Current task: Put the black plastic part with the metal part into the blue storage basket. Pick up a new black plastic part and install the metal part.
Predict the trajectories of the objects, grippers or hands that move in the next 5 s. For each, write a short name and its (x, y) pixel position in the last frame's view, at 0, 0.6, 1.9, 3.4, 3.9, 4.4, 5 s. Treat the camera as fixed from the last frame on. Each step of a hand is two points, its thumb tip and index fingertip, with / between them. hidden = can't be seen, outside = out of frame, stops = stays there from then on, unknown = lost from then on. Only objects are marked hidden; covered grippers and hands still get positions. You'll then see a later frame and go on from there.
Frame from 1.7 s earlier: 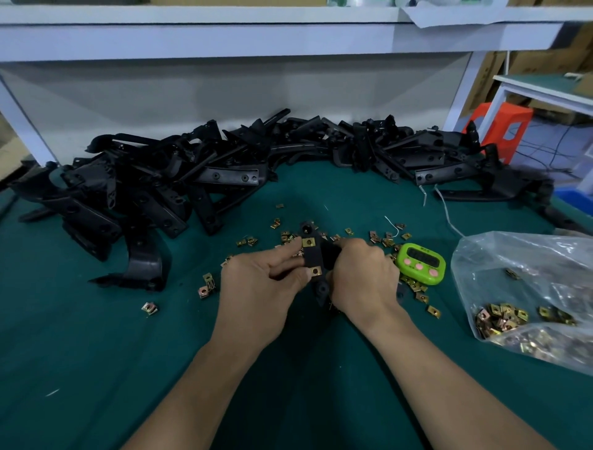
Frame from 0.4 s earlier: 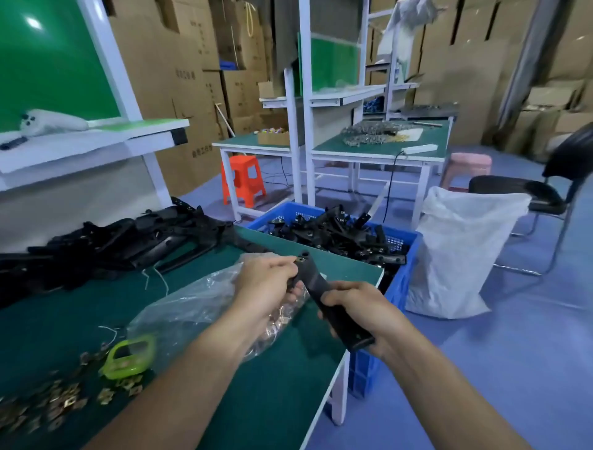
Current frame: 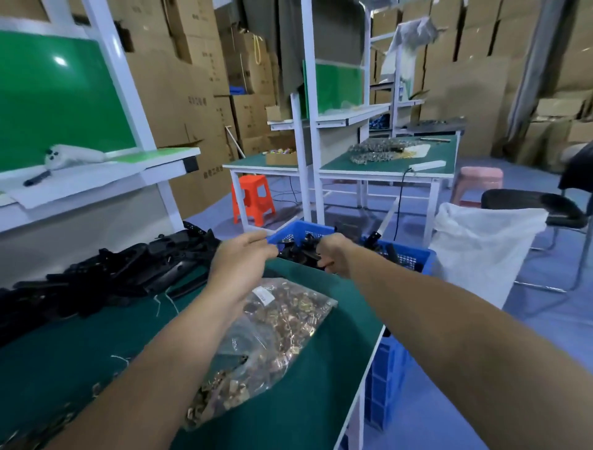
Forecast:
black plastic bracket: outside outside outside (12, 438) outside outside outside
left hand: (275, 246)/(272, 232) outside outside outside outside outside outside
right hand: (321, 249)/(319, 252) (123, 324)/(127, 308) outside outside/(38, 444) outside/(25, 449) outside outside

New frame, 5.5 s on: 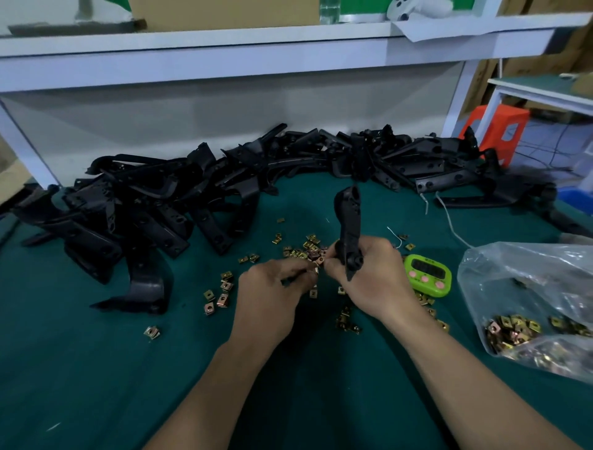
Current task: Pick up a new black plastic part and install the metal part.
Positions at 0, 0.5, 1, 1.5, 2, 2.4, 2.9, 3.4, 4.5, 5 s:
black plastic bracket: (349, 230) (334, 258) (333, 262) (327, 263) (329, 267) (316, 269) (324, 274) (340, 259) stops
brass metal clip: (316, 266) (313, 262) (309, 257) (304, 255) (305, 256) (302, 261) (313, 250) (329, 237) stops
left hand: (311, 274)/(319, 266) (305, 253)/(321, 273) (302, 247)/(319, 267) (293, 244)/(312, 267) (304, 253)/(315, 278) (293, 249)/(309, 270) (303, 236)/(321, 276) (307, 290)/(311, 278) (308, 265)/(323, 269) (301, 256)/(316, 283)
right hand: (330, 261)/(334, 267) (370, 266)/(353, 258) (365, 271)/(350, 261) (368, 272)/(350, 263) (367, 272)/(347, 263) (358, 281)/(340, 269) (328, 292)/(323, 283) (355, 272)/(354, 269) (359, 273)/(354, 269) (359, 272)/(352, 267)

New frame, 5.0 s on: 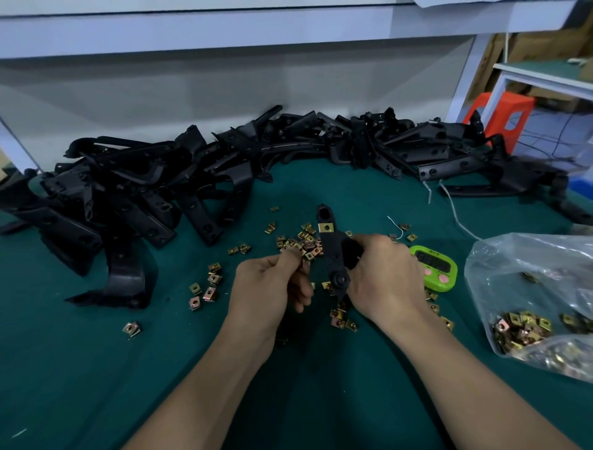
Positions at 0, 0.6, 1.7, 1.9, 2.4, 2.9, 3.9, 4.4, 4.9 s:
black plastic bracket: (336, 251) (336, 234) (357, 218) (341, 253) (333, 253) (340, 254) (333, 253) (420, 238) outside
brass metal clip: (325, 227) (338, 211) (363, 193) (327, 236) (319, 235) (322, 237) (317, 230) (378, 171) outside
brass metal clip: (298, 254) hidden hidden hidden (315, 259) (325, 268) (328, 264) (530, 296) outside
left hand: (294, 247)/(310, 277) (304, 249)/(304, 268) (283, 235)/(292, 281) (281, 235)/(297, 282) (305, 244)/(304, 301) (325, 257)/(324, 299) (319, 249)/(335, 290) (347, 191)/(362, 186) outside
right hand: (358, 265)/(349, 259) (301, 267)/(316, 265) (323, 263)/(328, 267) (356, 263)/(355, 256) (368, 266)/(366, 262) (371, 268)/(366, 261) (350, 270)/(352, 261) (404, 272)/(407, 261) outside

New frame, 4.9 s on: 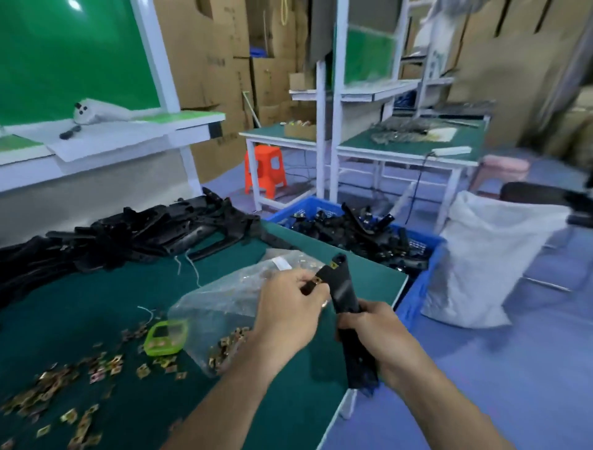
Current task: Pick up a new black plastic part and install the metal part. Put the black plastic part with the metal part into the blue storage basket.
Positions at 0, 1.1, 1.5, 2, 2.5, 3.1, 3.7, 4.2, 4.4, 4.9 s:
black plastic bracket: outside outside outside outside outside (24, 372) outside outside outside (5, 386)
left hand: (323, 288)/(327, 285) outside/(5, 348) outside outside outside outside outside outside outside outside
right hand: (337, 332)/(333, 333) (122, 314)/(128, 319) outside outside (31, 414)/(33, 403) (58, 394)/(55, 395) (30, 408)/(34, 399) outside/(20, 442) outside/(11, 449) outside/(26, 440)

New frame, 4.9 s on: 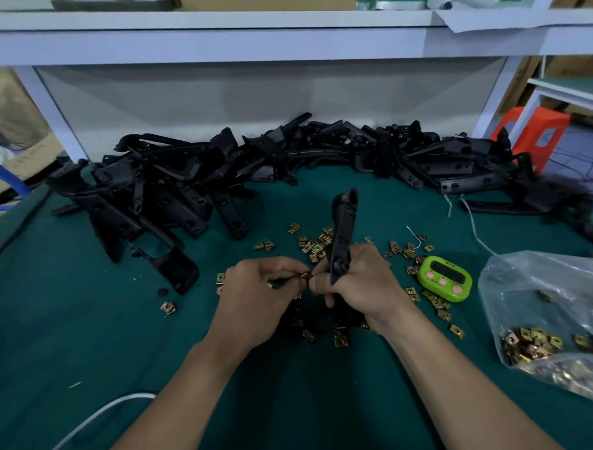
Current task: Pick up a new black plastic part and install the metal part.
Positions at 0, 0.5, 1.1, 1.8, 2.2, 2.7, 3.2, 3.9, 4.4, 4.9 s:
black plastic bracket: (343, 234) (332, 247) (326, 259) (324, 264) (322, 267) (309, 272) (322, 266) (312, 265) (320, 262) (345, 238)
copper-colored metal clip: (305, 275) (290, 260) (296, 254) (302, 259) (303, 259) (303, 260) (303, 260) (293, 257) (306, 244) (337, 219)
left hand: (300, 278)/(313, 266) (289, 268)/(292, 253) (289, 249)/(297, 255) (293, 252)/(303, 267) (304, 261)/(310, 279) (290, 249)/(276, 300) (305, 268)/(313, 263) (298, 255)/(292, 291) (300, 243)/(313, 242) (272, 291)/(281, 286)
right hand: (313, 288)/(321, 283) (346, 270)/(340, 257) (347, 275)/(335, 239) (354, 276)/(343, 263) (355, 277)/(350, 272) (354, 278)/(344, 276) (358, 277)/(350, 271) (361, 282)/(347, 280) (340, 282)/(340, 273) (361, 270)/(357, 259)

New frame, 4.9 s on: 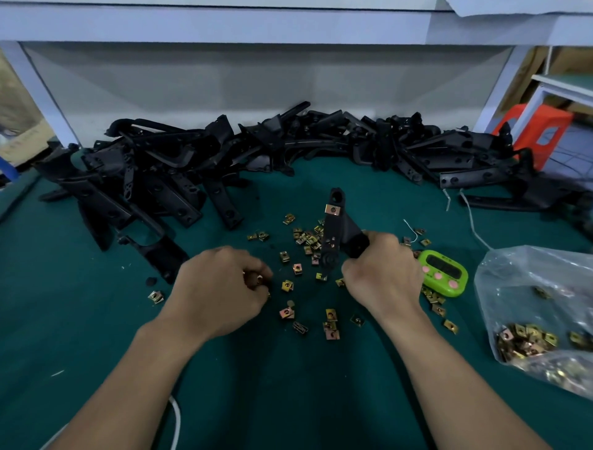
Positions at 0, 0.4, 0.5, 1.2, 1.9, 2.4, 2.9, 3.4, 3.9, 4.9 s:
black plastic bracket: (340, 230) (336, 234) (336, 233) (332, 236) (331, 242) (327, 246) (322, 249) (326, 241) (335, 238) (318, 255)
copper-colored metal clip: (333, 210) (326, 212) (327, 213) (322, 216) (317, 227) (313, 232) (298, 240) hidden hidden hidden
brass metal clip: hidden hidden hidden (291, 253) (308, 267) (311, 268) (317, 269) (315, 258) (324, 253) (315, 266)
left hand: (263, 282)/(273, 277) (272, 286)/(278, 284) (275, 274)/(277, 280) (288, 253)/(299, 249) (305, 264)/(311, 273) (302, 264)/(311, 273) (313, 266)/(321, 275) (294, 253)/(300, 246) (248, 277)/(269, 279) (281, 286)/(281, 285)
right hand: (356, 262)/(352, 252) (352, 265)/(351, 258) (352, 265)/(350, 257) (346, 266)/(342, 250) (350, 265)/(348, 250) (348, 269)/(346, 257) (351, 272)/(356, 268) (344, 269)/(355, 267) (355, 266)/(356, 262) (318, 273)/(336, 279)

